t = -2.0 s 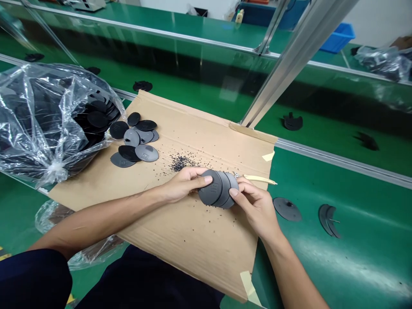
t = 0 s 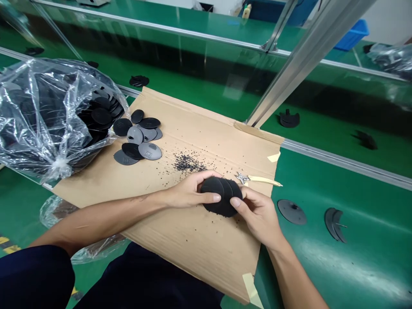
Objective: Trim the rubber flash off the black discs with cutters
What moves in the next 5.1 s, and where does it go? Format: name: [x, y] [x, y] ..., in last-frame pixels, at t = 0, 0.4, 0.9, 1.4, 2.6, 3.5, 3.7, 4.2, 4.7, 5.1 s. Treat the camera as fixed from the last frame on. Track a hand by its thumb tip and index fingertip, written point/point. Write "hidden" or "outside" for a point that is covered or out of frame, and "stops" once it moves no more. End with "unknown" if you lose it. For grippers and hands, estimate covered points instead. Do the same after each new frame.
black layered disc assembly: [220, 197] [219, 195] [219, 208] [211, 150] [202, 101] stops
black curved part with peg: [289, 119] [289, 119] [289, 119] [289, 119] [281, 121] [230, 192] [239, 190] [236, 190] [230, 196] [228, 200]
black oval disc: [150, 151] [150, 151] [150, 151] [150, 151] [150, 151] [150, 151] [150, 151] [197, 160] [217, 189] [216, 194]
left hand: [224, 199]/[223, 185] [212, 174]/[227, 194] [228, 207]/[223, 202] [226, 149]/[221, 148] [278, 118]/[269, 114] [196, 178]/[203, 171] [154, 148]/[160, 141] [197, 159]/[195, 150] [217, 185]/[219, 176] [217, 190]/[218, 183]
right hand: [231, 195]/[239, 210] [224, 199]/[227, 201] [230, 201]/[228, 206] [234, 188]/[235, 191] [229, 196]/[226, 200] [233, 188]/[226, 187] [241, 184]/[236, 180] [238, 190]/[235, 191] [227, 194]/[226, 201] [223, 197]/[227, 207]

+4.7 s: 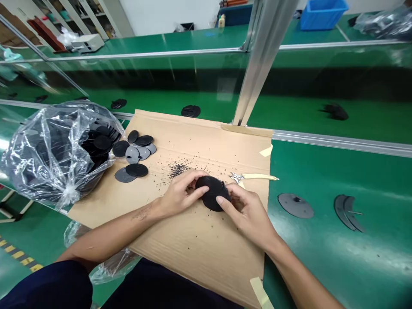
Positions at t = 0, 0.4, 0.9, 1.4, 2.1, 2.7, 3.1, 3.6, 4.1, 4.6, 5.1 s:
black curved part with peg: [220, 196] [217, 199] [212, 196] [203, 201] [205, 208] [206, 204] [206, 203] [205, 202] [202, 200] [198, 210] [198, 211]
black oval disc: [209, 191] [207, 195] [203, 195] [196, 202] [198, 210] [199, 205] [199, 202] [198, 202] [194, 200] [187, 213] [189, 215]
left hand: [207, 187]/[208, 177] [207, 192]/[207, 185] [206, 206]/[206, 181] [204, 210]/[217, 193] [209, 211]/[209, 205] [209, 209]/[216, 195] [208, 205]/[215, 195] [210, 208]/[214, 199] [199, 206]/[216, 196] [205, 207]/[210, 205] [206, 210]/[209, 209]
right hand: [217, 194]/[219, 201] [213, 197]/[220, 207] [217, 199]/[212, 199] [214, 205]/[203, 199] [212, 207]/[205, 205] [214, 205]/[207, 202] [214, 204]/[204, 198] [212, 205]/[204, 201] [213, 203]/[209, 199] [210, 208]/[206, 204] [209, 209]/[208, 209]

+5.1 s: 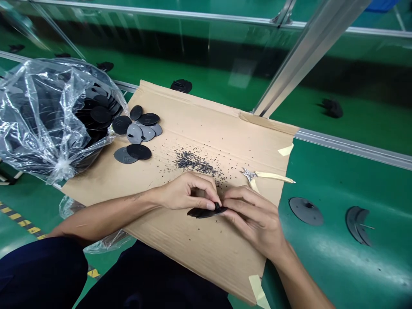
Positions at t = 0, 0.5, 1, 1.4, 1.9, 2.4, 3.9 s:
black curved part with peg: [211, 211] [215, 212] [218, 202] [222, 201] [223, 196] [216, 187] [213, 180]
black oval disc: [198, 211] [204, 213] [208, 201] [212, 195] [211, 190] [203, 182] [202, 176]
yellow-handled cutters: [259, 178] [259, 178] [259, 178] [259, 178] [259, 178] [262, 175] [249, 184]
left hand: [217, 208]/[220, 208] [218, 211]/[220, 208] [215, 200]/[229, 203] [220, 202]/[231, 198] [216, 197]/[226, 189] [214, 191]/[224, 181] [211, 180]/[214, 167]
right hand: [221, 208]/[219, 207] [220, 212]/[221, 209] [223, 206]/[229, 208] [223, 206]/[226, 211] [251, 189]/[249, 181] [257, 180]/[265, 169] [240, 185]/[246, 173]

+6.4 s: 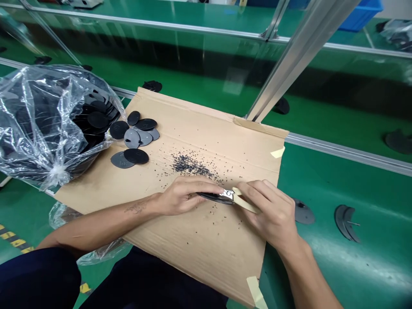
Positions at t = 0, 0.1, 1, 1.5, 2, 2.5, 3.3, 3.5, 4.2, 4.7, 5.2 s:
black curved part with peg: [218, 198] [219, 199] [217, 181] [216, 176] [219, 181] [222, 190] [227, 187] [226, 188] [230, 186] [226, 188] [223, 199]
black oval disc: [207, 196] [208, 196] [202, 181] [202, 179] [204, 184] [207, 190] [208, 188] [203, 191] [202, 186] [204, 185] [212, 196]
yellow-handled cutters: [240, 198] [240, 199] [255, 178] [256, 176] [253, 176] [258, 173] stops
left hand: [210, 194]/[226, 190] [210, 194]/[225, 191] [211, 187]/[218, 175] [209, 182]/[208, 171] [211, 183]/[212, 176] [213, 192]/[212, 186] [208, 183]/[208, 184] [204, 178]/[205, 185] [207, 183]/[216, 171] [213, 192]/[212, 177] [215, 204]/[221, 192]
right hand: [237, 191]/[233, 186] [237, 191]/[233, 187] [251, 179]/[252, 169] [246, 178]/[258, 163] [243, 184]/[243, 172] [233, 195]/[232, 201] [238, 186]/[242, 205] [237, 188]/[240, 205] [236, 189]/[241, 206] [230, 194]/[231, 205] [218, 205]/[221, 203]

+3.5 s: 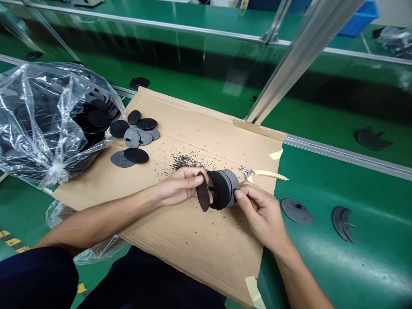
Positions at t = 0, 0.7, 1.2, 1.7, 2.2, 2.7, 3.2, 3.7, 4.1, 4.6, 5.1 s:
black curved part with peg: [226, 189] [230, 187] [225, 188] [222, 199] [222, 202] [218, 201] [219, 205] [222, 200] [250, 214] [227, 99] hidden
black oval disc: [203, 191] [203, 187] [204, 185] [211, 196] [213, 199] [208, 197] [210, 203] [210, 196] [223, 206] [215, 98] hidden
black curved part with peg: [279, 110] [279, 110] [279, 110] [279, 110] [279, 110] [279, 110] [279, 110] [279, 110] [279, 110] [279, 110] [300, 111]
left hand: [204, 178]/[205, 185] [207, 184]/[216, 171] [213, 192]/[212, 178] [214, 204]/[221, 193] [215, 204]/[218, 197] [215, 199]/[214, 196] [213, 201]/[221, 200] [215, 206]/[225, 187] [217, 192]/[222, 190] [219, 92]/[219, 93] unknown
right hand: [236, 189]/[239, 206] [236, 190]/[240, 207] [230, 195]/[230, 206] [217, 206]/[221, 204] [218, 203]/[223, 206] [219, 202]/[223, 206] [222, 201]/[222, 202] [235, 194]/[223, 190] [242, 193]/[228, 182] [240, 190]/[236, 177] [239, 192]/[237, 180]

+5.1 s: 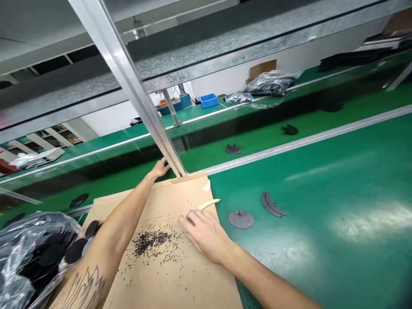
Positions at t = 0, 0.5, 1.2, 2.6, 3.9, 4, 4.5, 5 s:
black curved part with peg: [140, 178] [142, 180] [152, 229] [164, 237] [162, 240] [161, 239] [160, 237] [157, 248]
black oval disc: hidden hidden [82, 259] [151, 242] [147, 246] [146, 246] [145, 248] [144, 253]
right hand: [189, 230]/[181, 221] [183, 224]/[177, 209] [174, 221]/[171, 211] [164, 242]/[170, 241] [163, 245]/[166, 245] [163, 244]/[164, 242] [166, 243]/[166, 241] [167, 250]/[163, 252]

